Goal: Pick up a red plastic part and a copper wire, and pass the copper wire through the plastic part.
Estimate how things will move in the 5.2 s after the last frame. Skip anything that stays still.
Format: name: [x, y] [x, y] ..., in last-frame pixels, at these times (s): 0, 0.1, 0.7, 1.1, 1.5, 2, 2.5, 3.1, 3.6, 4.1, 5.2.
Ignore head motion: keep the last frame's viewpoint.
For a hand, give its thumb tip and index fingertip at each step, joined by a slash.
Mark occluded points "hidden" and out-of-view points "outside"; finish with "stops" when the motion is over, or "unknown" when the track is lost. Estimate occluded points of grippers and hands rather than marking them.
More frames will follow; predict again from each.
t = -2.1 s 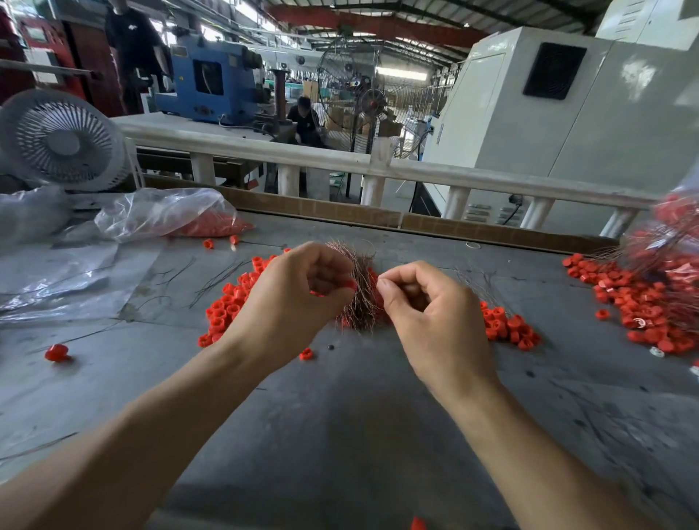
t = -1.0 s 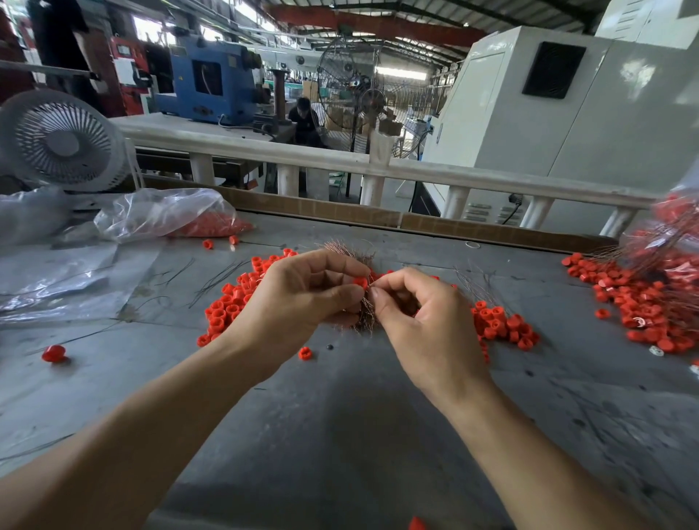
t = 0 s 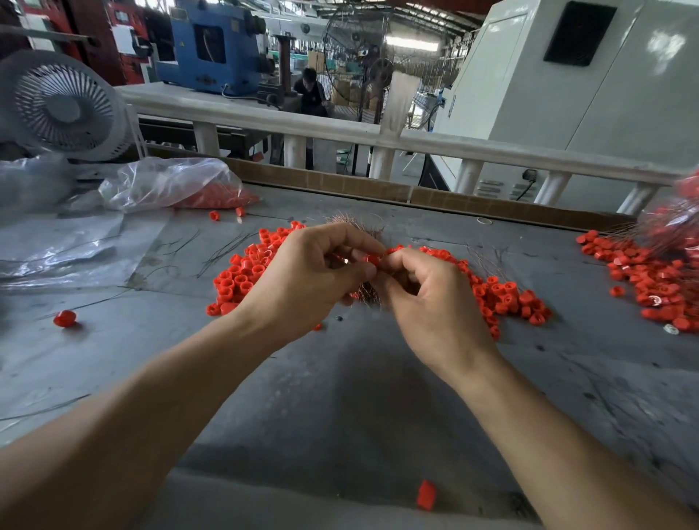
red plastic cap: [371, 261] [372, 260] [372, 253] [373, 251] [371, 248] [376, 252] [379, 254] [377, 253] [377, 243] [371, 229] [351, 225]
thin copper wire: [377, 270] [376, 269] [382, 256] [385, 252] [381, 254] [379, 260] [385, 256] [386, 257] [391, 253] [382, 246] [348, 259]
left hand: [370, 271]/[381, 254] [369, 271]/[381, 254] [367, 265]/[379, 246] [372, 264]/[381, 244] [370, 262]/[377, 240] [372, 267]/[381, 244] [361, 258]/[381, 243] [367, 258]/[380, 239] [365, 251]/[381, 241] [361, 237]/[372, 228] [342, 233]/[347, 227]
right hand: [369, 269]/[370, 285] [367, 268]/[370, 285] [386, 257]/[379, 264] [393, 250]/[386, 259] [387, 254]/[382, 266] [383, 260]/[381, 276] [389, 257]/[385, 267] [391, 257]/[383, 262] [409, 252]/[391, 239] [394, 253]/[389, 236] [327, 307]/[330, 303]

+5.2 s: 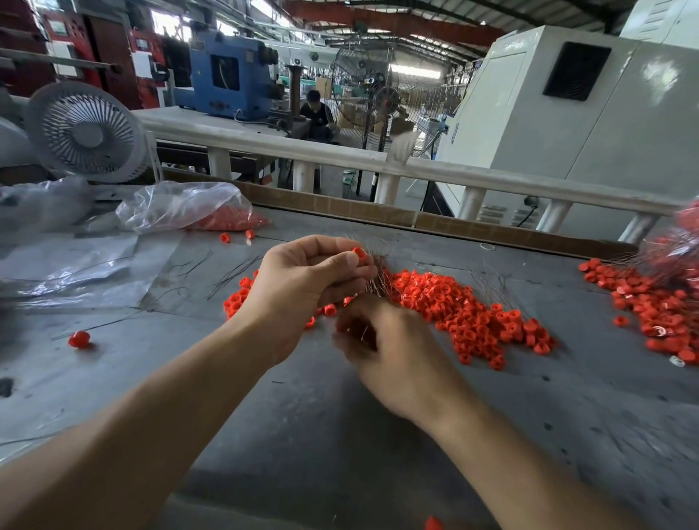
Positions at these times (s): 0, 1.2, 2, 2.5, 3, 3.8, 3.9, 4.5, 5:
red plastic cap: [359, 254] [386, 269] [387, 272] stops
thin copper wire: [356, 286] [393, 278] [396, 279] [394, 279] stops
left hand: [351, 261]/[356, 254] [381, 275]/[389, 262] [384, 276]/[393, 265] [382, 278]/[391, 268] [382, 276]/[386, 266] [381, 278]/[386, 270] [384, 279]/[389, 270] stops
right hand: [335, 333]/[337, 329] [402, 271]/[397, 268] [408, 270]/[398, 272] [401, 275]/[397, 278] [401, 278]/[397, 279] [397, 279]/[396, 273] [396, 278]/[394, 273] [394, 281]/[391, 273] [396, 280]/[389, 271]

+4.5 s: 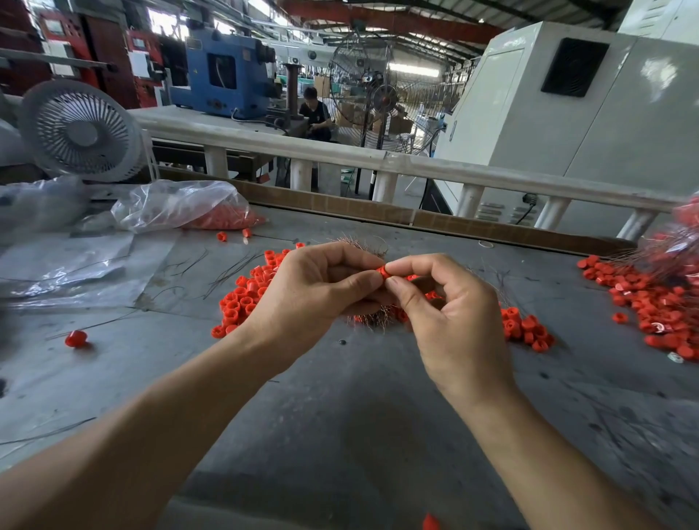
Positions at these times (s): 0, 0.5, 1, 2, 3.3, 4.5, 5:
red plastic cap: [384, 272] [384, 272] [383, 271] [388, 272] [386, 279] [376, 288] [374, 304]
thin copper wire: [386, 278] [385, 276] [384, 276] [388, 277] [380, 277] [366, 278] [360, 283]
left hand: [379, 278]/[387, 271] [380, 278]/[389, 271] [379, 279]/[387, 271] [380, 279]/[386, 269] [373, 273]/[392, 283] [362, 261]/[363, 276] [345, 261]/[346, 269]
right hand: [390, 278]/[387, 270] [392, 277]/[385, 268] [389, 279]/[386, 272] [390, 279]/[394, 272] [393, 278]/[392, 281] [368, 296]/[366, 276] [366, 311]/[360, 300]

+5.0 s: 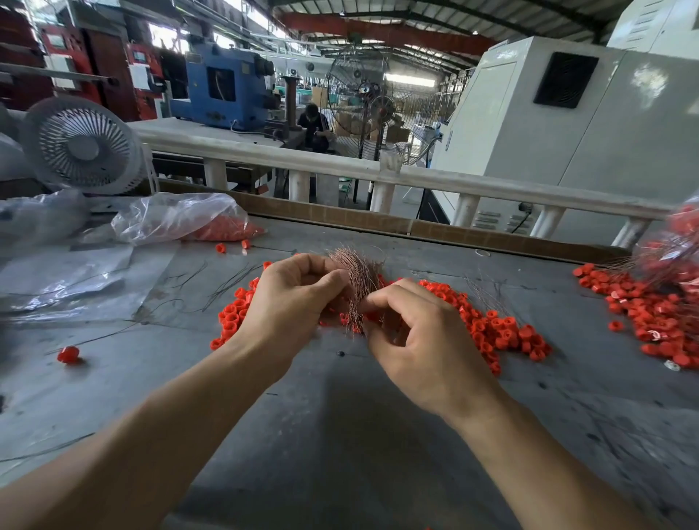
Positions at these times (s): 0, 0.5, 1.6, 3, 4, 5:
red plastic cap: [372, 316] hidden [399, 305] hidden hidden hidden
thin copper wire: [358, 295] [350, 286] [361, 280] hidden hidden hidden
left hand: [343, 274]/[345, 281] [326, 261]/[337, 277] [315, 256]/[328, 276] [331, 296]/[332, 302] [356, 306]/[361, 312] [367, 306]/[370, 305]
right hand: [365, 323]/[358, 312] [374, 322]/[366, 314] [398, 304]/[395, 296] [384, 318]/[389, 312] [380, 312]/[385, 314] [369, 296]/[378, 302]

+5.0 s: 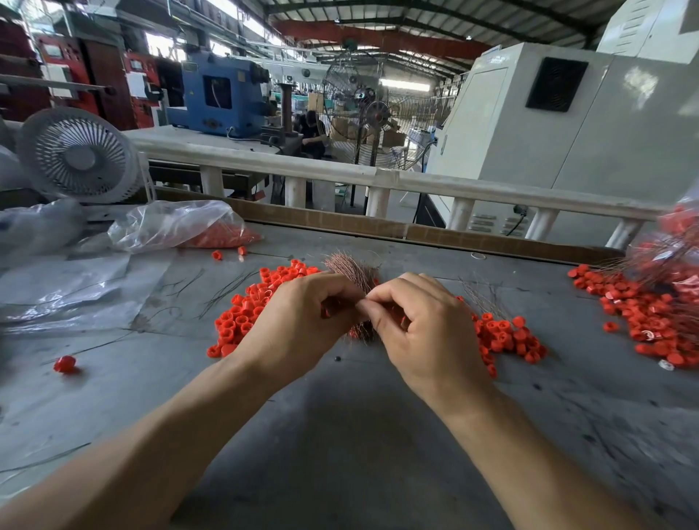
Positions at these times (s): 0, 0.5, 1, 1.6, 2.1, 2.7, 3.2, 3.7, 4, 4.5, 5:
thin copper wire: [360, 303] [362, 300] [349, 283] [348, 279] [361, 279] [352, 292] [363, 312] [373, 293] [374, 292] [348, 303] [323, 292]
left hand: [363, 311]/[365, 309] [364, 309]/[370, 310] [327, 264]/[328, 273] [307, 253]/[310, 262] [317, 260]/[318, 265] [321, 270]/[325, 267] [337, 305]/[346, 298] [362, 307]/[373, 297] [366, 303]/[372, 301] [347, 280]/[349, 278] [295, 239]/[300, 247]
right hand: [364, 300]/[373, 307] [366, 301]/[358, 284] [373, 306]/[369, 315] [395, 301]/[388, 315] [404, 298]/[397, 296] [377, 314]/[385, 320] [383, 312]/[388, 322] [377, 294]/[381, 301] [383, 292]/[369, 285] [339, 332]/[340, 341] [347, 326]/[350, 343]

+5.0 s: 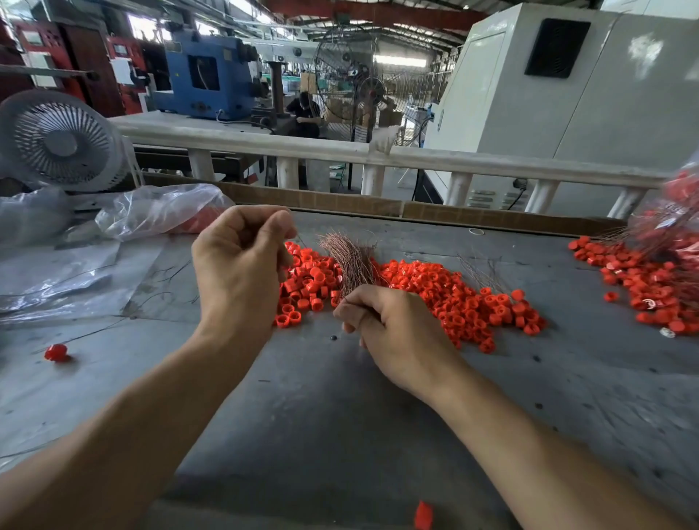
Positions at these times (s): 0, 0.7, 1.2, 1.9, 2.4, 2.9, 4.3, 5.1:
thin copper wire: [315, 270] [350, 249] [441, 265] [413, 270] [395, 272] [384, 272] [372, 269] [365, 270]
red plastic cap: hidden hidden hidden hidden hidden [326, 293] [351, 265] [356, 265]
left hand: [283, 216]/[288, 224] [282, 231]/[286, 236] [337, 283]/[334, 294] [317, 303]/[330, 287] [306, 294]/[319, 285] [334, 300]/[329, 288] [351, 273]/[354, 257] [354, 281]/[355, 262]
right hand: [341, 304]/[345, 321] [414, 263]/[411, 273] [462, 254]/[455, 256] [419, 275]/[411, 271] [404, 275]/[395, 274] [392, 274]/[384, 274] [379, 269]/[371, 264] [369, 274]/[366, 274]

